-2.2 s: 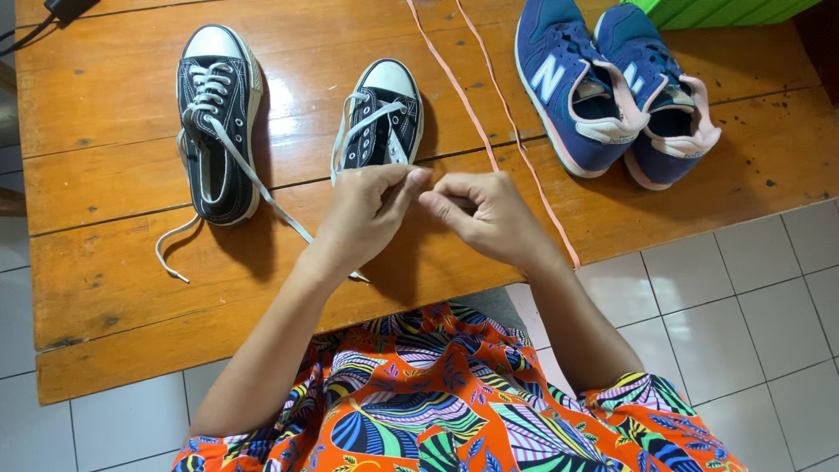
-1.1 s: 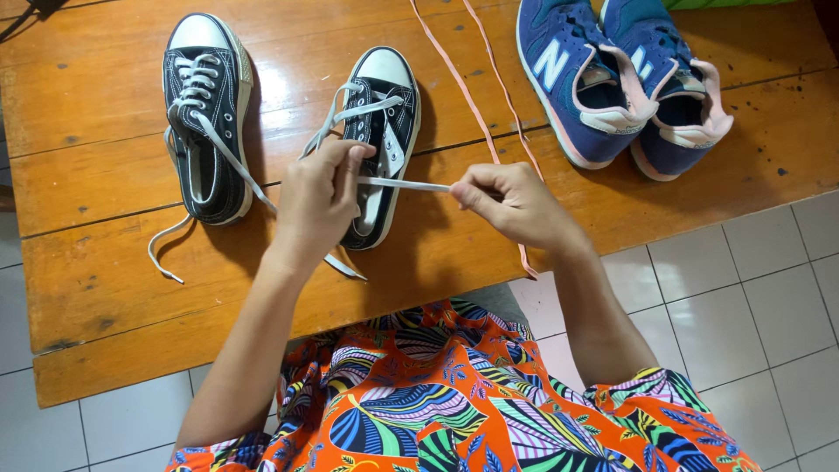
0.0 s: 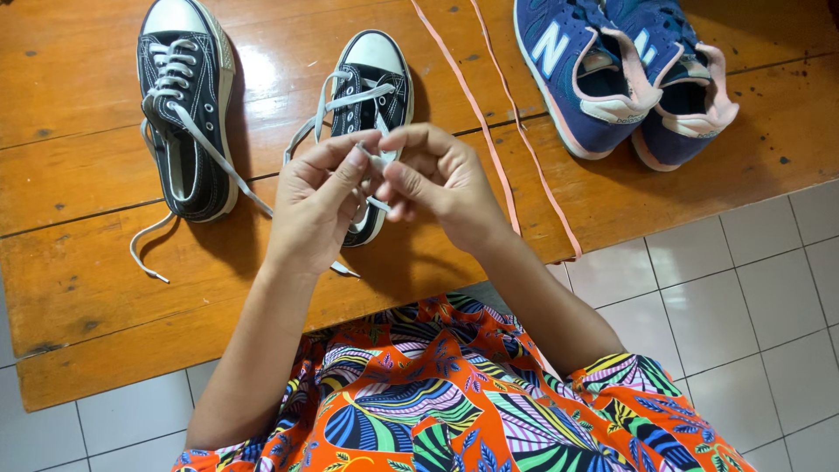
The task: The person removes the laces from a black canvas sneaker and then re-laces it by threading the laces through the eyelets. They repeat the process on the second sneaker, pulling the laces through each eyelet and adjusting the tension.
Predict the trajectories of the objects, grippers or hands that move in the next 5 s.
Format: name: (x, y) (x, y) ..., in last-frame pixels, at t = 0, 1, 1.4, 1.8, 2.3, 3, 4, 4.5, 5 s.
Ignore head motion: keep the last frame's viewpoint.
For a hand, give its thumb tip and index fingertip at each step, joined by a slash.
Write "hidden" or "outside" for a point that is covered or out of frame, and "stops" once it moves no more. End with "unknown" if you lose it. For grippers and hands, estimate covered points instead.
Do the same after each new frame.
white shoelace: (374, 157) (351, 152) (353, 157) (333, 162) (351, 177) (321, 207) (391, 153) (384, 151) (359, 179)
left hand: (355, 153)/(371, 135) (355, 159)/(362, 147) (343, 160)/(350, 153) (234, 134)/(245, 142) (155, 134)/(163, 129) (248, 120)/(260, 124) (392, 164)/(387, 158) (387, 166)/(378, 136) (355, 168)/(359, 155)
right hand: (398, 169)/(389, 154) (378, 162)/(373, 171) (372, 177)/(368, 176) (436, 185)/(435, 176) (565, 189)/(555, 145) (396, 123)/(399, 119) (336, 85)/(356, 74) (306, 146)/(312, 141) (340, 177)/(333, 66)

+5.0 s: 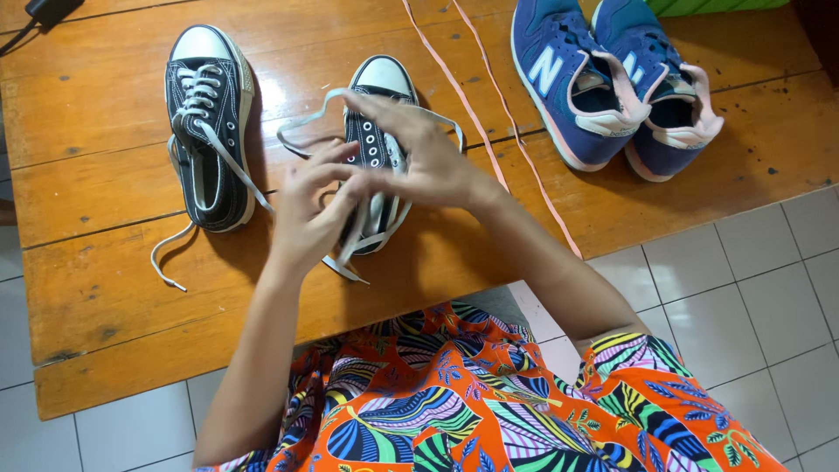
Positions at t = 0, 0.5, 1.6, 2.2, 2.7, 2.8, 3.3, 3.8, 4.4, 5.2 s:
white shoelace: (367, 190) (307, 267) (312, 249) (349, 218) (391, 192) (390, 196) (356, 218) (327, 324) (331, 364) (347, 338)
left hand: (363, 181)/(366, 169) (78, 236)/(86, 248) (154, 190)/(164, 194) (281, 161)/(297, 159) (393, 181)/(390, 177) (396, 183)/(391, 176) (368, 191)/(378, 196) (25, 213)/outside (162, 213)/(164, 223) (133, 204)/(124, 204)
right hand: (350, 188)/(344, 89) (362, 303)/(329, 276) (371, 218)/(364, 204) (367, 105)/(366, 91) (367, 92)/(372, 85) (362, 98)/(368, 91) (385, 112)/(359, 50) (354, 353)/(323, 329) outside/(326, 440) (382, 411)/(345, 387)

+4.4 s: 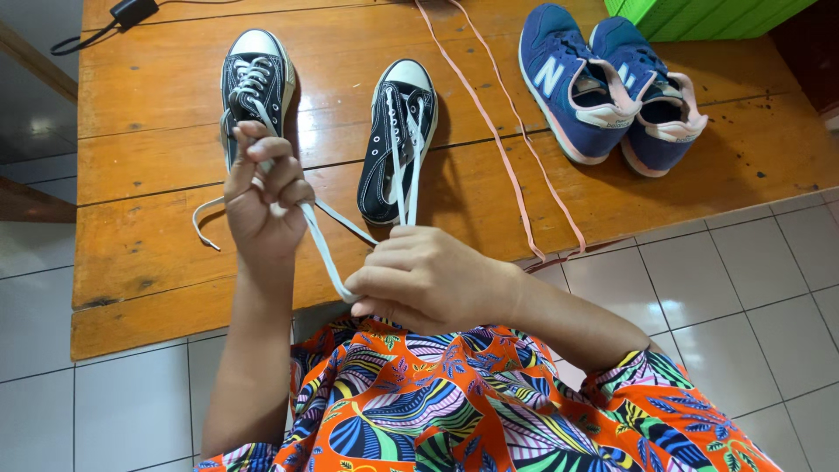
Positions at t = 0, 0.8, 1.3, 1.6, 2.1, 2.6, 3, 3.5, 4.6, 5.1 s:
black canvas sneaker: (397, 142) (397, 142) (397, 142) (397, 142) (397, 142) (397, 142) (397, 142) (397, 142) (401, 173) (405, 186)
white shoelace: (361, 256) (371, 254) (381, 183) (398, 173) (408, 159) (426, 155) (420, 152) (407, 158) (407, 131) (409, 143)
left hand: (239, 133)/(243, 135) (209, 137)/(205, 133) (232, 122)/(236, 121) (249, 118)/(261, 112) (220, 95)/(226, 99) (392, 119)/(387, 118) (425, 189)/(406, 147) (402, 191)/(397, 179) (388, 143)/(391, 138) (404, 152)/(403, 144)
right hand: (356, 320)/(358, 293) (400, 297)/(372, 267) (423, 194)/(411, 176) (498, 134)/(481, 143) (498, 144)/(506, 116) (425, 147)/(424, 135) (427, 150)/(418, 135) (396, 170)/(405, 161) (424, 176)/(413, 159) (438, 186)/(423, 164)

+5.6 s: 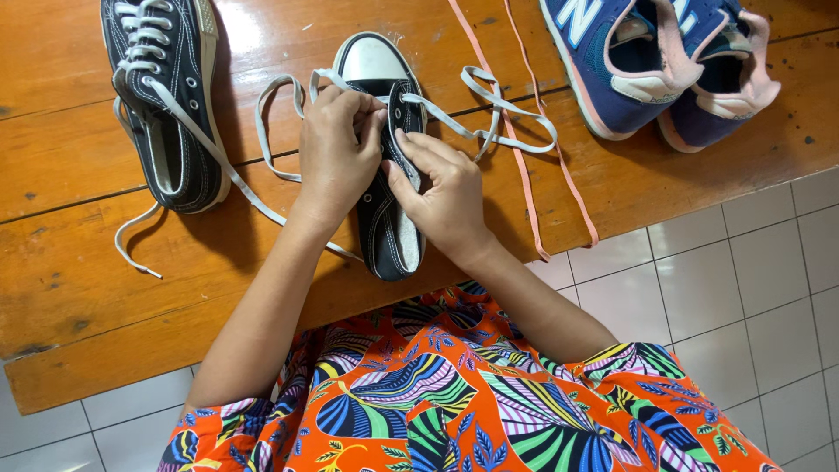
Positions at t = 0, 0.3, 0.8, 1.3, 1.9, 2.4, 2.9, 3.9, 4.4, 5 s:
black canvas sneaker: (387, 160) (385, 158) (390, 156) (395, 151) (395, 148) (394, 151) (389, 156) (404, 191) stops
white shoelace: (391, 101) (390, 99) (394, 100) (395, 97) (393, 95) (392, 99) (420, 103) (479, 158) (473, 152) (461, 157)
left hand: (381, 111)/(373, 110) (380, 113)/(375, 109) (387, 108)/(380, 106) (386, 105)/(382, 104) (394, 107)/(387, 105) (397, 110)/(394, 105) (390, 130)/(365, 64) (384, 137)/(326, 57) (382, 134)/(318, 55) (378, 120)/(338, 63)
right hand: (389, 167)/(396, 131) (392, 166)/(398, 134) (394, 145)/(403, 118) (411, 115)/(404, 117) (413, 118)/(401, 111) (419, 107)/(409, 109) (480, 86)/(471, 85) (607, 129)/(585, 153) (552, 222)/(568, 170) (533, 251)/(538, 257)

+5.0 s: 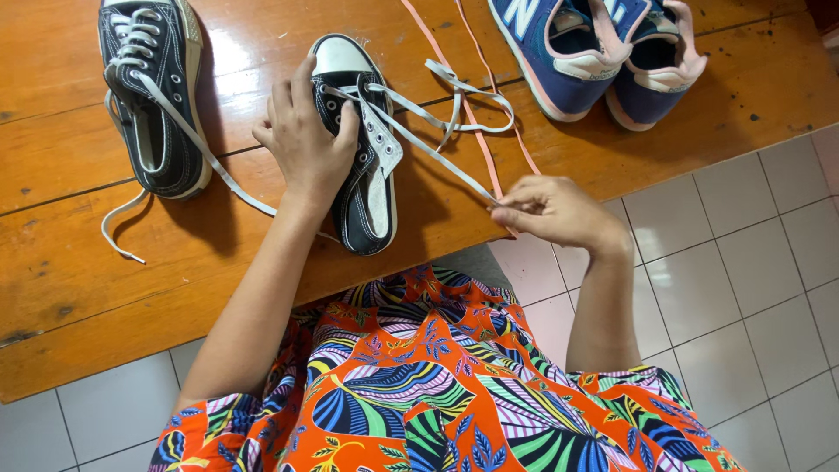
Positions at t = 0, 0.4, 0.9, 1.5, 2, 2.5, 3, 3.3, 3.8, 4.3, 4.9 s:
black canvas sneaker: (361, 144) (360, 131) (353, 115) (353, 115) (353, 115) (353, 115) (353, 115) (353, 115) (353, 115) (353, 115) (358, 131)
white shoelace: (426, 138) (411, 131) (411, 113) (434, 137) (445, 167) (427, 137) (440, 158) (422, 152) (414, 154) (418, 151) (394, 165)
left hand: (350, 112)/(310, 61) (363, 116)/(321, 69) (375, 106)/(373, 65) (437, 169)/(420, 164) (429, 160)/(435, 110) (393, 131)/(400, 94) (435, 164)/(436, 163) (410, 152)/(406, 155) (337, 128)/(311, 119) (390, 149)/(398, 128) (348, 106)/(326, 112)
right hand: (498, 220)/(505, 228) (429, 105)/(423, 86) (390, 96)/(402, 114) (435, 134)/(453, 166) (454, 145)/(459, 173) (490, 152)/(491, 177) (505, 126)/(508, 152) (536, 94)/(546, 142) (528, 72)/(533, 50) (438, 78)/(439, 64) (354, 98)/(351, 94)

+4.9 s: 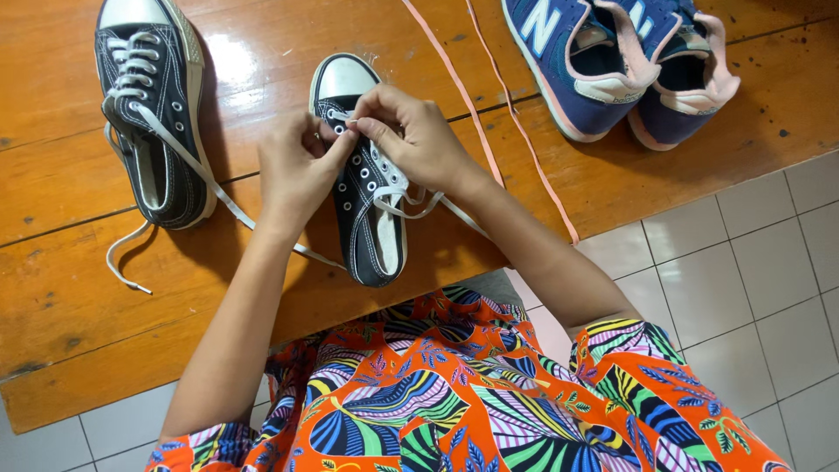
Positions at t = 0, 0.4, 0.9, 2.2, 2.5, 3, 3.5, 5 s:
black canvas sneaker: (362, 170) (357, 171) (353, 172) (356, 174) (356, 174) (337, 186) (335, 187) (343, 183)
white shoelace: (400, 190) (394, 197) (377, 148) (364, 137) (342, 125) (343, 134) (331, 134) (325, 129)
left hand: (352, 128)/(329, 134) (363, 138)/(327, 146) (313, 132)/(323, 132) (325, 129)/(328, 130) (238, 99)/(252, 111) (294, 181)/(298, 195) (250, 156)/(267, 158) (233, 170)/(257, 189)
right hand: (358, 122)/(355, 118) (360, 129)/(362, 123) (355, 139)/(351, 133) (345, 133)/(340, 126) (364, 133)/(345, 102) (369, 183)/(381, 77) (376, 181)/(390, 97) (378, 143)/(384, 125)

